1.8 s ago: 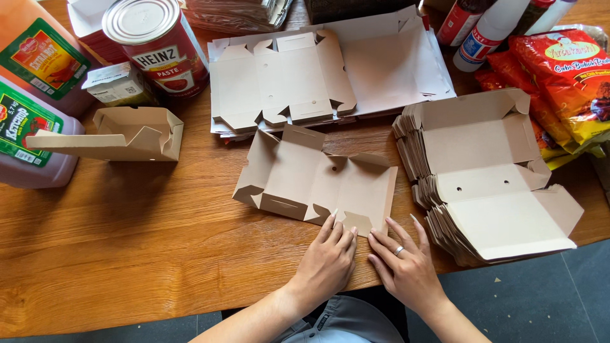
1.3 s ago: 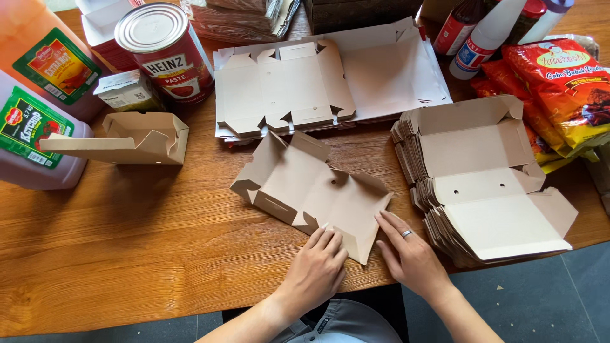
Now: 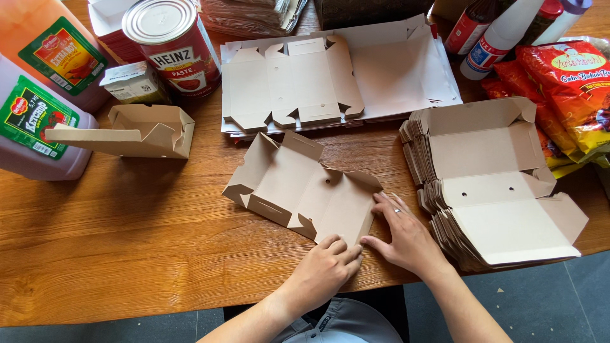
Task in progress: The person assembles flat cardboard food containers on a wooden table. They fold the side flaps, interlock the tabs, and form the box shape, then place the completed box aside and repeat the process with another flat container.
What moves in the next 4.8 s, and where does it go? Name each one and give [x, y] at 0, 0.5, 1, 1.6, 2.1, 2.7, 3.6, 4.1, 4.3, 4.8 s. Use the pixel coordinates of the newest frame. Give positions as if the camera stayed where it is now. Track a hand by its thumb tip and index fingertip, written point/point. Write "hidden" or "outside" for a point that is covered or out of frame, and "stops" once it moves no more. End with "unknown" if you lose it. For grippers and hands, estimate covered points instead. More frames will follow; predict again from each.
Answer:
brown cardboard food box: [306, 193] [304, 191] [303, 196] [312, 197] [309, 191] [293, 183] [295, 183] [295, 180] [294, 180] [289, 180]
left hand: [351, 266]/[360, 252] [355, 254]/[355, 258] [316, 238]/[312, 209] [282, 230]/[293, 228] [288, 233]/[292, 228] [293, 228]/[304, 223] [300, 222]/[304, 218] [305, 220]/[310, 216] stops
right hand: [363, 241]/[371, 212] [357, 232]/[369, 207] [359, 242]/[353, 228] [333, 238]/[338, 218] [336, 222]/[335, 224] [327, 217]/[319, 217] [317, 216]/[318, 215] [326, 218]/[321, 217] [333, 212]/[324, 208] [328, 208]/[314, 210]

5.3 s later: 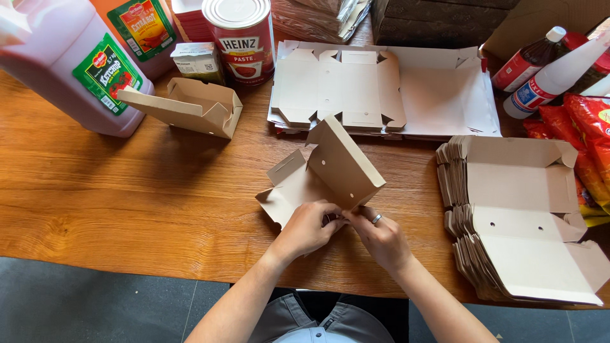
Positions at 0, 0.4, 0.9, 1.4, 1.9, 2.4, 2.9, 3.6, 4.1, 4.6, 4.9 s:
brown cardboard food box: [320, 178] [318, 178] [318, 177] [318, 176] [312, 181] [310, 181] [304, 196] [303, 206] [309, 231] [318, 241] [317, 241]
left hand: [340, 222]/[345, 216] [339, 223]/[345, 219] [334, 222]/[340, 217] [338, 224]/[343, 219] [336, 224]/[340, 219] [334, 223]/[335, 218] [328, 230]/[334, 221] [327, 232]/[335, 225] [356, 234]/[342, 232] [343, 228]/[356, 227] [349, 231]/[354, 236]
right hand: [354, 219]/[345, 220] [350, 220]/[346, 221] [351, 222]/[345, 220] [359, 209]/[356, 207] [357, 213]/[352, 213] [348, 217]/[346, 215] [343, 224]/[341, 221] [308, 267]/[320, 266] [363, 261]/[365, 260] [388, 244]/[390, 244] [378, 234]/[382, 233]

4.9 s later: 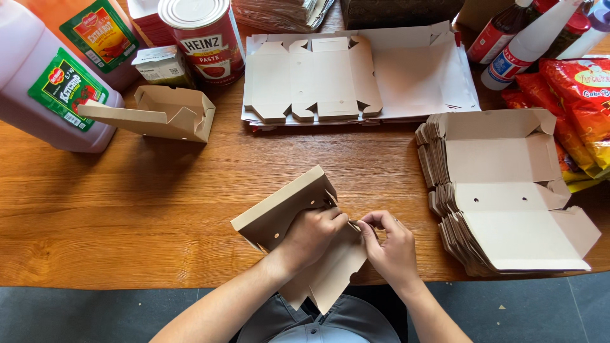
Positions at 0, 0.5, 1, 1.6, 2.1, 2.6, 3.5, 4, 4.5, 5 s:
brown cardboard food box: [301, 237] [302, 237] [301, 239] [298, 242] [297, 244] [294, 238] [300, 211] [299, 197] [297, 191] [299, 187]
left hand: [333, 223]/[338, 228] [330, 226]/[344, 223] [339, 229]/[345, 222] [336, 226]/[342, 221] [336, 224]/[338, 223] [330, 223]/[342, 213] [286, 269]/[296, 261] [296, 247]/[300, 238] [300, 235]/[300, 233] [311, 231]/[312, 230]
right hand: [361, 223]/[365, 222] [354, 219]/[356, 215] [353, 217]/[353, 216] [354, 217]/[357, 217] [352, 220]/[353, 221] [351, 222]/[348, 221] [336, 198]/[343, 180] [337, 245]/[338, 240] [350, 234]/[348, 233] [338, 231]/[337, 230]

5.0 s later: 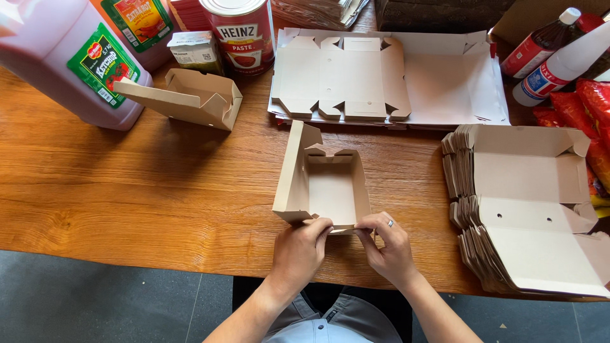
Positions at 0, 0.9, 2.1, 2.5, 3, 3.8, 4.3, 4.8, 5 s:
brown cardboard food box: [322, 183] [325, 183] [328, 178] [329, 177] [321, 175] [321, 172] [325, 172] stops
left hand: [329, 228]/[330, 227] [333, 226]/[331, 232] [323, 238]/[326, 228] [314, 232]/[310, 226] [310, 221]/[312, 213] [318, 219]/[315, 213] [320, 221]/[318, 219] [315, 219]/[314, 211] [313, 219]/[317, 217]
right hand: [357, 230]/[357, 229] [364, 225]/[366, 224] [347, 228]/[346, 226] [323, 231]/[324, 209] [339, 220]/[341, 218] [348, 214]/[351, 212] [345, 214]/[348, 216] [343, 215]/[342, 215] [348, 214]/[340, 213]

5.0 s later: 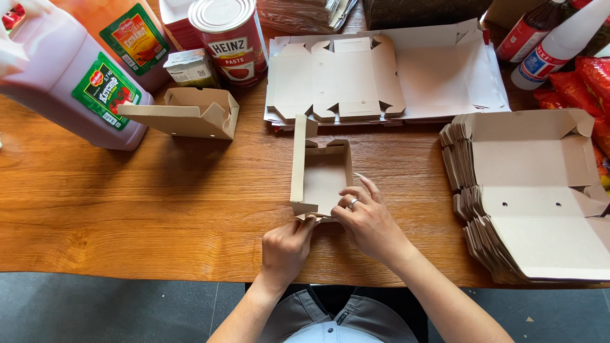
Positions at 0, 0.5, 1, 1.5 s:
left hand: [310, 222]/[314, 220] [308, 221]/[310, 220] [299, 222]/[308, 212] [295, 219]/[301, 224]
right hand: [344, 215]/[337, 214] [336, 214]/[336, 214] [332, 219]/[330, 216] [328, 214]/[327, 210]

